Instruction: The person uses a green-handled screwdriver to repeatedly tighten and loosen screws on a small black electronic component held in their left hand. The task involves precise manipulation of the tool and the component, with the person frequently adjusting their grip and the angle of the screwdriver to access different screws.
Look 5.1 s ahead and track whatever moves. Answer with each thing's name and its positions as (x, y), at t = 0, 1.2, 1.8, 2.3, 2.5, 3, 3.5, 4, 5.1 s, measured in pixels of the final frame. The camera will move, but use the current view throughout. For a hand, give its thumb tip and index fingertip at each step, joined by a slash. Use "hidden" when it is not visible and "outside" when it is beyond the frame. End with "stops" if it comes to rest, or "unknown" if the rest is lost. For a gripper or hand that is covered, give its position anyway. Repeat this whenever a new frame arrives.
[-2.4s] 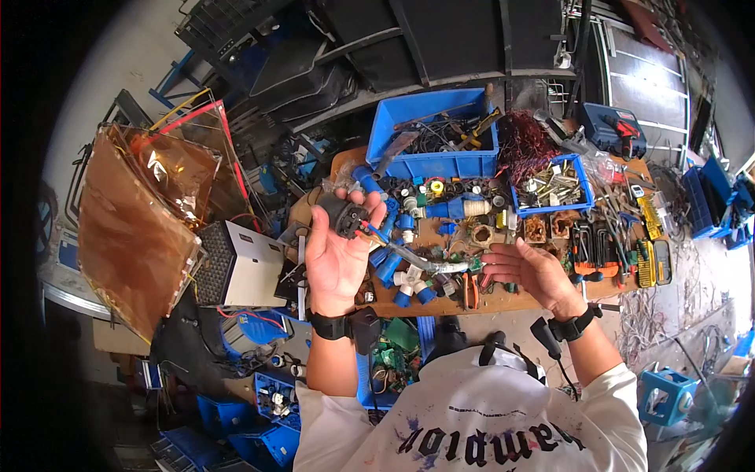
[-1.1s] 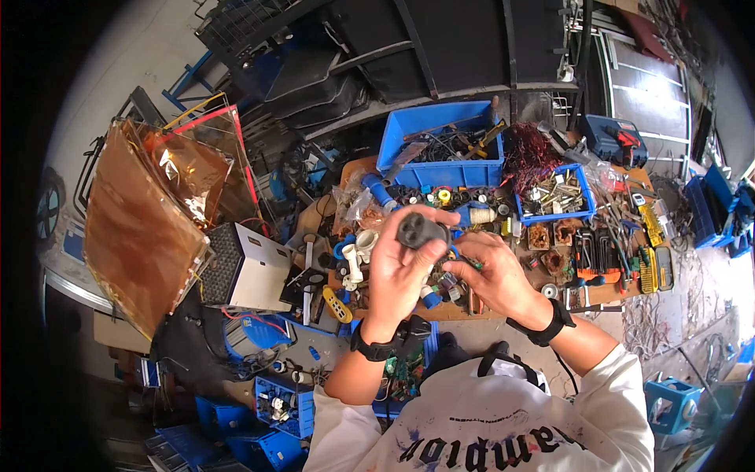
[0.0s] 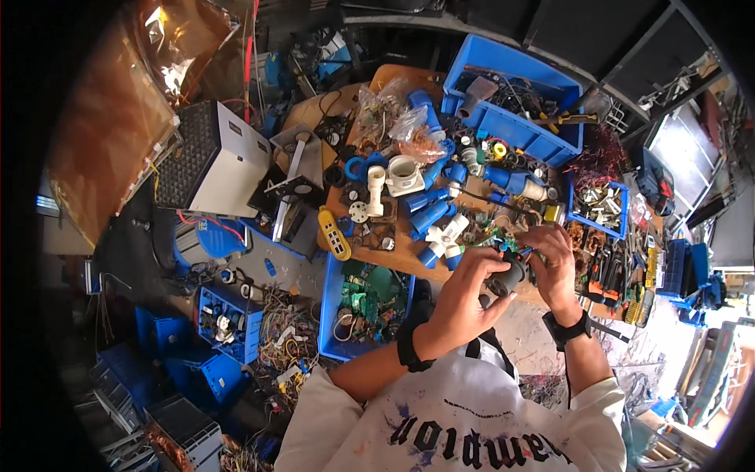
black round plug insert with cable: (505, 274) (542, 262) (539, 256) (539, 241) (542, 242) (554, 240) (560, 244) (562, 245) (478, 268)
blue plastic plug housing: (429, 215) (433, 214) (437, 206) (433, 222) (403, 186) (385, 209) (340, 225) (350, 211) (360, 223)
left hand: (511, 294)/(506, 265) (428, 236)/(421, 214) (437, 225)/(424, 196) (423, 226)/(416, 198) (402, 208)/(412, 199) (367, 200)/(388, 208) (350, 234)/(343, 229) (362, 218)/(351, 222) (459, 232)/(486, 259)
right hand: (531, 253)/(523, 242) (549, 269)/(552, 258) (544, 270)/(547, 261) (546, 260)/(547, 250) (550, 258)/(550, 250) (555, 258)/(557, 248) (558, 263)/(558, 254) (559, 262)/(560, 253) (512, 247)/(505, 233)

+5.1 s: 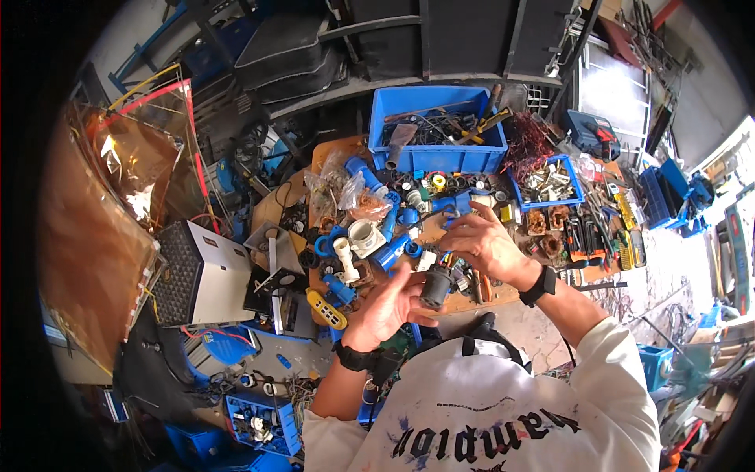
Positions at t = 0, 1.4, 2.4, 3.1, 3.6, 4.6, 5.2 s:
black round plug insert with cable: (435, 286) (434, 271) (442, 267) (435, 274) (434, 274) (435, 269) (435, 278)
small green circuit board: (482, 254) (482, 254) (482, 254) (482, 254) (467, 245) (447, 230) (447, 230)
left hand: (403, 264)/(439, 276) (433, 264)/(433, 260) (438, 259)/(441, 257) (430, 266)/(432, 264) (429, 266)/(431, 264) (430, 260)/(434, 260) (432, 270)/(432, 269)
right hand: (458, 257)/(446, 249) (533, 271)/(514, 265) (489, 274)/(486, 277) (476, 260)/(474, 268) (466, 254)/(466, 255) (498, 278)/(510, 269) (496, 275)/(506, 251)

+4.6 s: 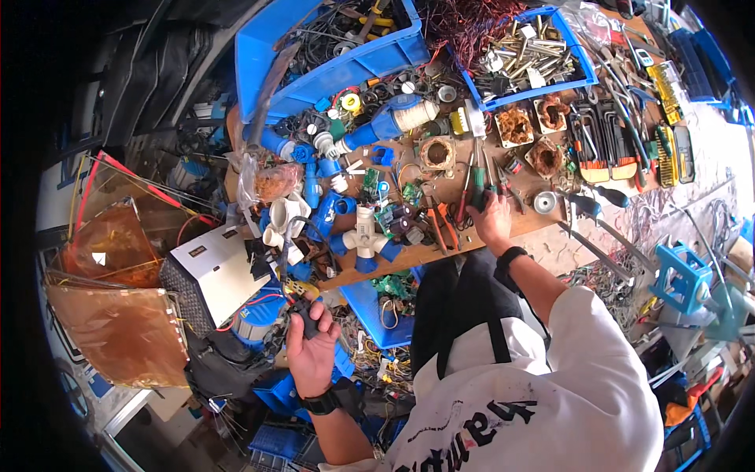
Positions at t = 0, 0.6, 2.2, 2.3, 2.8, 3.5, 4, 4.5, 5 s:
black round plug insert with cable: (304, 317) (311, 325) (249, 396) (249, 393) (243, 383) (241, 390) stops
large green-handled screwdriver: (478, 181) (471, 187) (402, 416) (440, 407) (335, 466) outside outside outside outside
left hand: (290, 316)/(308, 295) (298, 324)/(313, 304) (272, 419)/(253, 377) (276, 412)/(250, 381) (264, 398)/(235, 373) (259, 404)/(228, 374) (262, 404)/(232, 373) (265, 408)/(233, 379) (268, 401)/(231, 376)
right hand: (471, 211)/(489, 193) (465, 211)/(476, 174) (544, 405)/(509, 326) (594, 414)/(543, 336) outside/(455, 448) outside outside outside outside

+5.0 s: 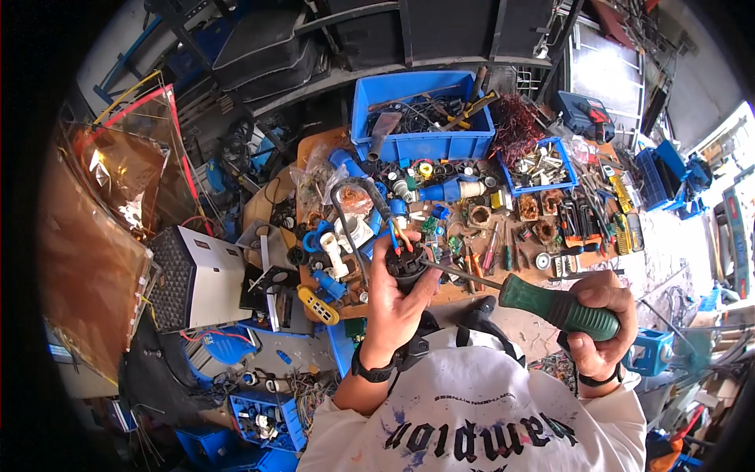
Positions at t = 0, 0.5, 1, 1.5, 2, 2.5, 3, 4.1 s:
black round plug insert with cable: (407, 264) (408, 263) (404, 264) (403, 263) (398, 264) (397, 263) (400, 265) (375, 290)
large green-handled screwdriver: (524, 296) (525, 298) (514, 300) (513, 298) (512, 298) (510, 294) (510, 299) (478, 318)
left hand: (437, 271)/(413, 236) (436, 269)/(413, 234) (427, 268)/(404, 235) (427, 265)/(403, 235) (425, 264)/(402, 237) (423, 261)/(400, 237) (422, 267)/(402, 238) (345, 276)/(375, 257)
right hand: (565, 341)/(585, 298) (562, 346)/(587, 300) (547, 349)/(575, 305) (532, 357)/(569, 301) (536, 355)/(569, 302) (535, 342)/(552, 316) (535, 350)/(557, 295) (510, 349)/(512, 308)

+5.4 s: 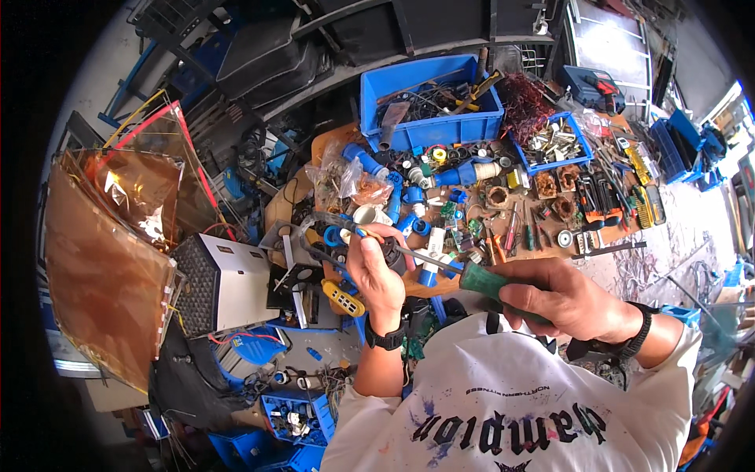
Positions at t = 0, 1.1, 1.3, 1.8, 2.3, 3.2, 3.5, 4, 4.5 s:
black round plug insert with cable: (390, 256) (386, 253) (386, 258) (383, 277) (372, 279) (368, 262) (374, 258) (378, 256) (363, 259)
large green-handled screwdriver: (481, 281) (503, 260) (506, 265) (523, 277) (529, 275) (526, 275) (530, 277) (532, 280) (530, 270)
left hand: (361, 239)/(389, 232) (341, 219)/(391, 223) (341, 226)/(394, 225) (337, 253)/(397, 248) (334, 253)/(390, 249) (333, 252)/(379, 216) (359, 262)/(375, 209) (391, 262)/(378, 229) (382, 255)/(364, 236)
right hand: (508, 295)/(490, 288) (531, 299)/(530, 252) (532, 298)/(530, 253) (548, 310)/(551, 267) (548, 303)/(555, 263) (547, 303)/(552, 267) (550, 306)/(555, 269) (547, 306)/(555, 270) (545, 292)/(551, 262)

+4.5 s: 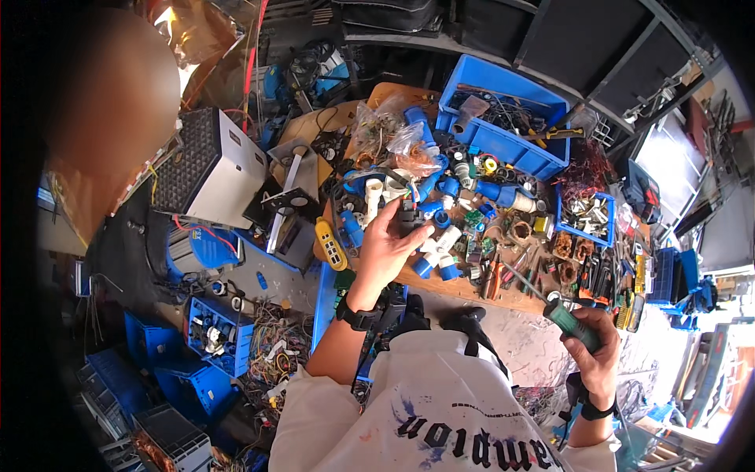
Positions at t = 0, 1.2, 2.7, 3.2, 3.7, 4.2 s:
black round plug insert with cable: (407, 223) (432, 236) (606, 275) (609, 272) (611, 269) (626, 273)
large green-handled screwdriver: (559, 315) (559, 312) (638, 322) (628, 322) (624, 320) (632, 321)
left hand: (430, 230)/(419, 202) (454, 246)/(432, 206) (610, 271)/(609, 250) (614, 237)/(614, 246) (619, 240)/(610, 248) (638, 253)/(620, 254)
right hand: (565, 340)/(577, 317) (563, 334)/(574, 313) (641, 344)/(644, 327) (632, 347)/(630, 322) (631, 343)/(624, 321) (641, 342)/(629, 323)

